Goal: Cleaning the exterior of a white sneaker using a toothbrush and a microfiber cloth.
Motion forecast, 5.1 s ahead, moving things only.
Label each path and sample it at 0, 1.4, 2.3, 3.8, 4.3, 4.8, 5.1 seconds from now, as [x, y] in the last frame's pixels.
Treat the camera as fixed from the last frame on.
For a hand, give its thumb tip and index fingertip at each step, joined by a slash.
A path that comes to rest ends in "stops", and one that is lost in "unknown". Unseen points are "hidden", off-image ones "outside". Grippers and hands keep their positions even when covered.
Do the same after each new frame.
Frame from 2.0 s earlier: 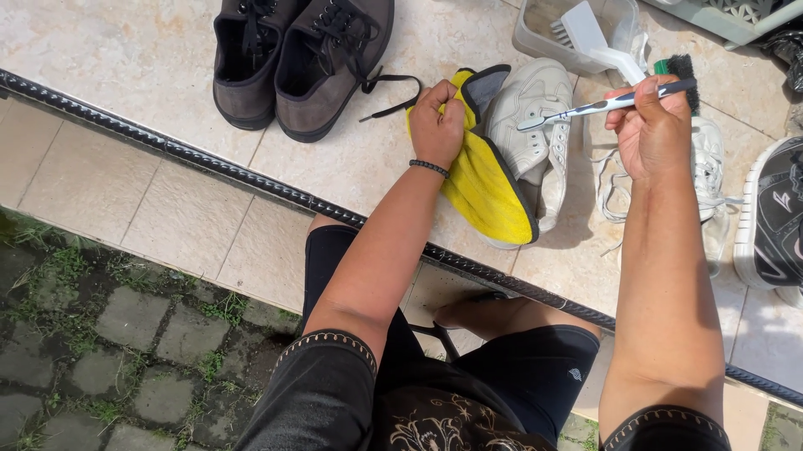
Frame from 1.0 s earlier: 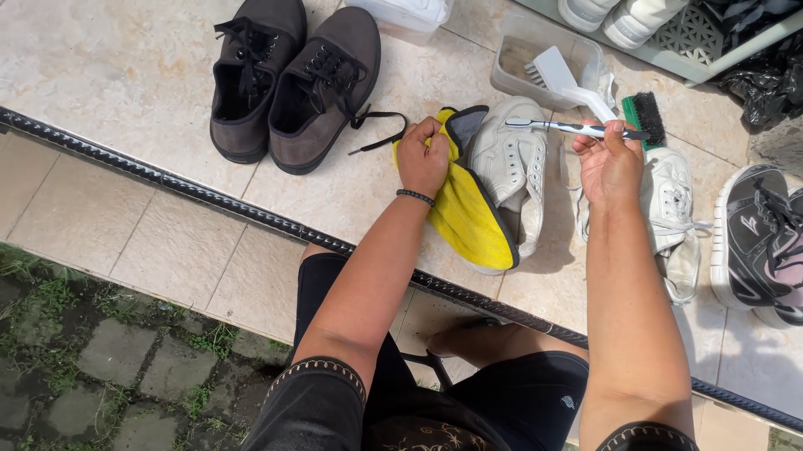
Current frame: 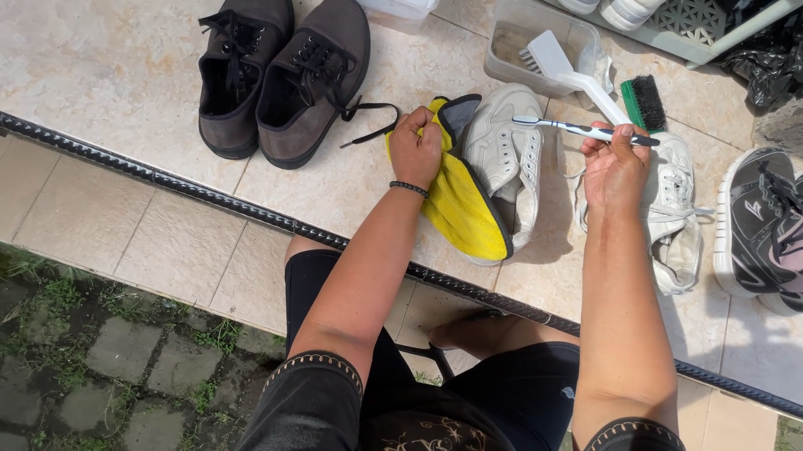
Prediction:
blue and white toothbrush: [585, 130] [562, 132] [564, 137] [575, 130] [583, 128] [582, 128] [575, 132]
left hand: [432, 124]/[434, 133] [433, 125]/[433, 135] [422, 115]/[430, 122] [486, 100]/[500, 92] [519, 118]/[517, 133] [519, 131]/[522, 137] [524, 130]/[527, 136]
right hand: [627, 124]/[620, 128] [605, 136]/[597, 142] [605, 144]/[595, 149] [614, 146]/[601, 146] stops

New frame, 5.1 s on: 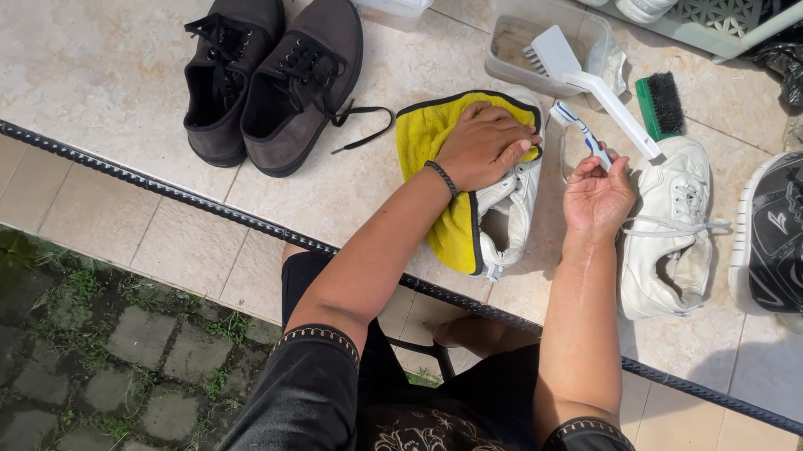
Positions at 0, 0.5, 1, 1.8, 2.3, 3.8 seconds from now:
blue and white toothbrush: [587, 135] [595, 133] [588, 127] [557, 130] [575, 110] [565, 110]
left hand: [528, 138]/[533, 142] [492, 91]/[507, 94] [502, 119]/[510, 115] [485, 104]/[479, 106] [510, 116]/[532, 104] [511, 112]/[500, 128]
right hand: [632, 155]/[615, 153] [637, 156]/[620, 154] [632, 155]/[613, 153] [590, 155]/[582, 146] [589, 153]/[590, 143] [592, 151]/[586, 150]

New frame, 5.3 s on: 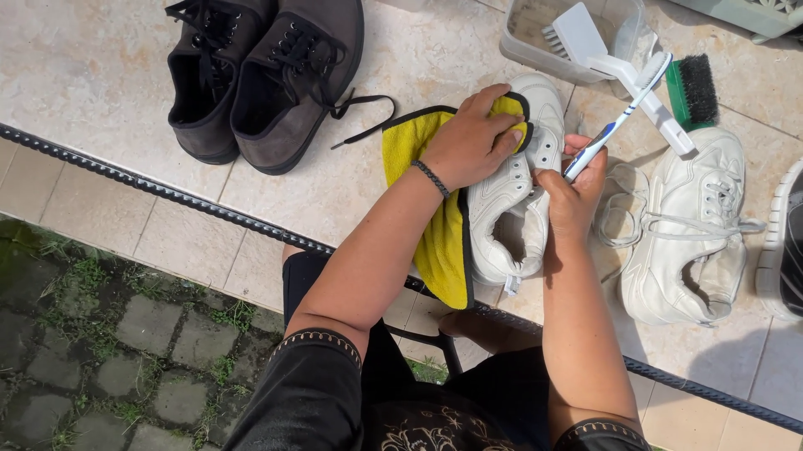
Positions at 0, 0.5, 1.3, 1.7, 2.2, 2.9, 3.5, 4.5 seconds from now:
yellow microfiber cloth: [444, 213] [437, 209] [437, 213] [433, 213] [439, 214] [439, 211] [440, 208] [429, 219]
blue and white toothbrush: [619, 120] [613, 128] [583, 165] [611, 166] [602, 160] [606, 158] [597, 156] [597, 155]
left hand: [520, 132]/[519, 125] [485, 109]/[479, 131] [505, 116]/[513, 114] [503, 123]/[503, 132] [525, 142]/[527, 135] [523, 130]/[538, 118] [527, 117]/[543, 78] [497, 158]/[510, 162]
right hand: [541, 174]/[569, 143] [542, 172]/[558, 161] [521, 170]/[529, 170] [535, 166]/[545, 171] [531, 161]/[541, 166] stops

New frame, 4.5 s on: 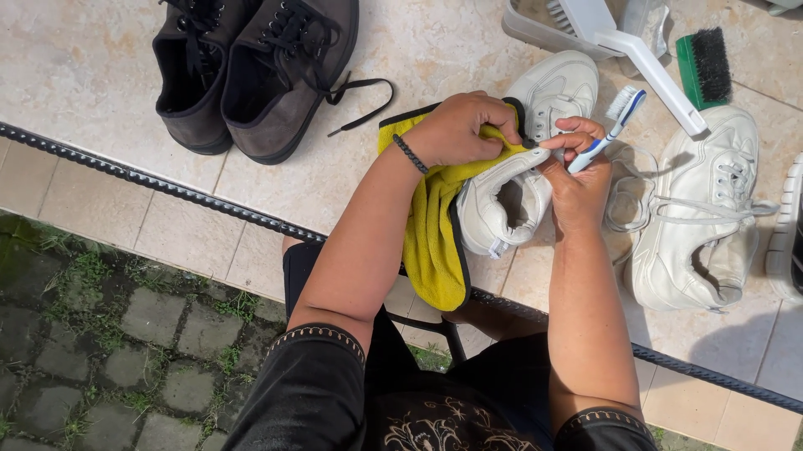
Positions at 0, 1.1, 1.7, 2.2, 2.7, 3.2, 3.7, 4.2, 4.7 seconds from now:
yellow microfiber cloth: [433, 207] [440, 204] [441, 203] [438, 207] [441, 203] [445, 191] [432, 201] [439, 204] [441, 206]
blue and white toothbrush: [609, 135] [614, 125] [616, 125] [613, 126] [618, 125] [627, 131] [642, 108] [651, 108] [653, 109]
left hand: [503, 141]/[517, 144] [518, 125]/[539, 125] [517, 115]/[549, 100] [502, 144]/[509, 155] [503, 128]/[508, 120] [500, 109]/[499, 107] [496, 165]/[503, 162] [517, 145]/[527, 142] [522, 143]/[541, 143]
right hand: [533, 145]/[546, 149] [539, 144]/[551, 149] [539, 143]/[550, 147] [537, 146]/[550, 148] [540, 146]/[552, 144] [549, 151]/[558, 152] [569, 160]/[578, 158] [580, 161]/[584, 157] [579, 161]/[586, 157]

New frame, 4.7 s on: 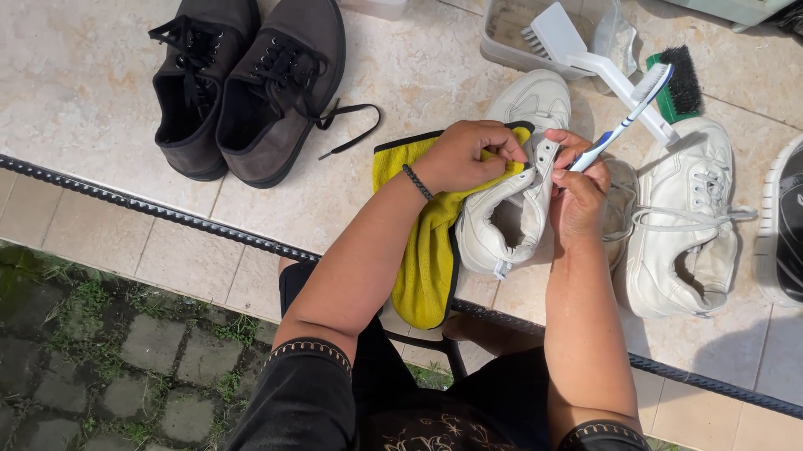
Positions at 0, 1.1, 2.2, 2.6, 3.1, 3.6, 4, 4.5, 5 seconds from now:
yellow microfiber cloth: [429, 223] [430, 224] [428, 226] [427, 225] [428, 243] [426, 259] [430, 264] [489, 182] [447, 218]
blue and white toothbrush: [624, 124] [619, 125] [622, 135] [632, 134] [644, 135] [641, 140] [636, 131] [628, 137] [626, 140]
white sneaker without laces: [514, 174] [517, 174] [514, 174] [515, 174] [519, 174] [519, 181] [526, 187] [514, 188] [514, 183]
left hand: [504, 160]/[521, 160] [519, 173]/[517, 162] [489, 175]/[525, 139] [489, 175]/[520, 140] [506, 181]/[515, 182] [509, 180]/[521, 165] [553, 153]/[552, 154] [527, 76]/[543, 44] [554, 197]/[552, 133]
right hand: [559, 175]/[566, 171] [532, 175]/[569, 146] [548, 198]/[579, 182] [556, 191]/[588, 182] [560, 177]/[589, 180] [566, 178]/[588, 179] [550, 174]/[578, 174] [554, 164]/[563, 155] [554, 159]/[565, 153]

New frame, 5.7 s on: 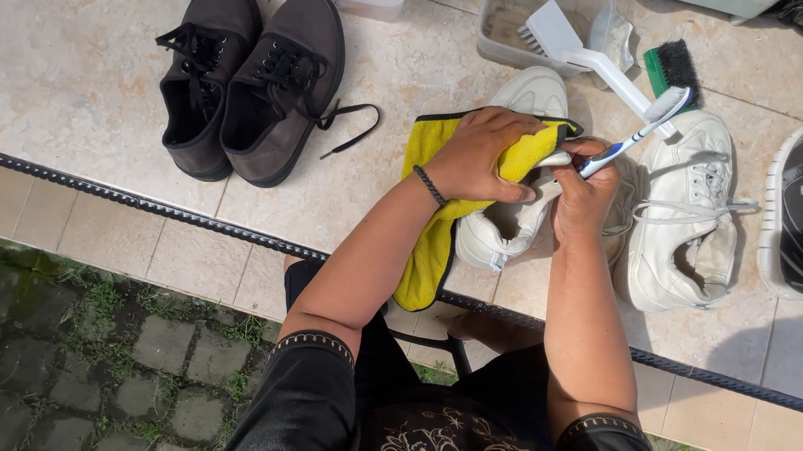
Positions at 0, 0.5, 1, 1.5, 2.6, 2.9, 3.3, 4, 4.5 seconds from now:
blue and white toothbrush: [636, 137] [653, 133] [638, 146] [634, 124] stops
left hand: [532, 194]/[538, 132] [515, 159]/[539, 132] [523, 176]/[550, 129] [526, 169]/[539, 124] [535, 173]/[535, 140] [534, 165]/[540, 135] [534, 178]/[540, 134] [541, 176]/[541, 130] [540, 176]/[537, 136]

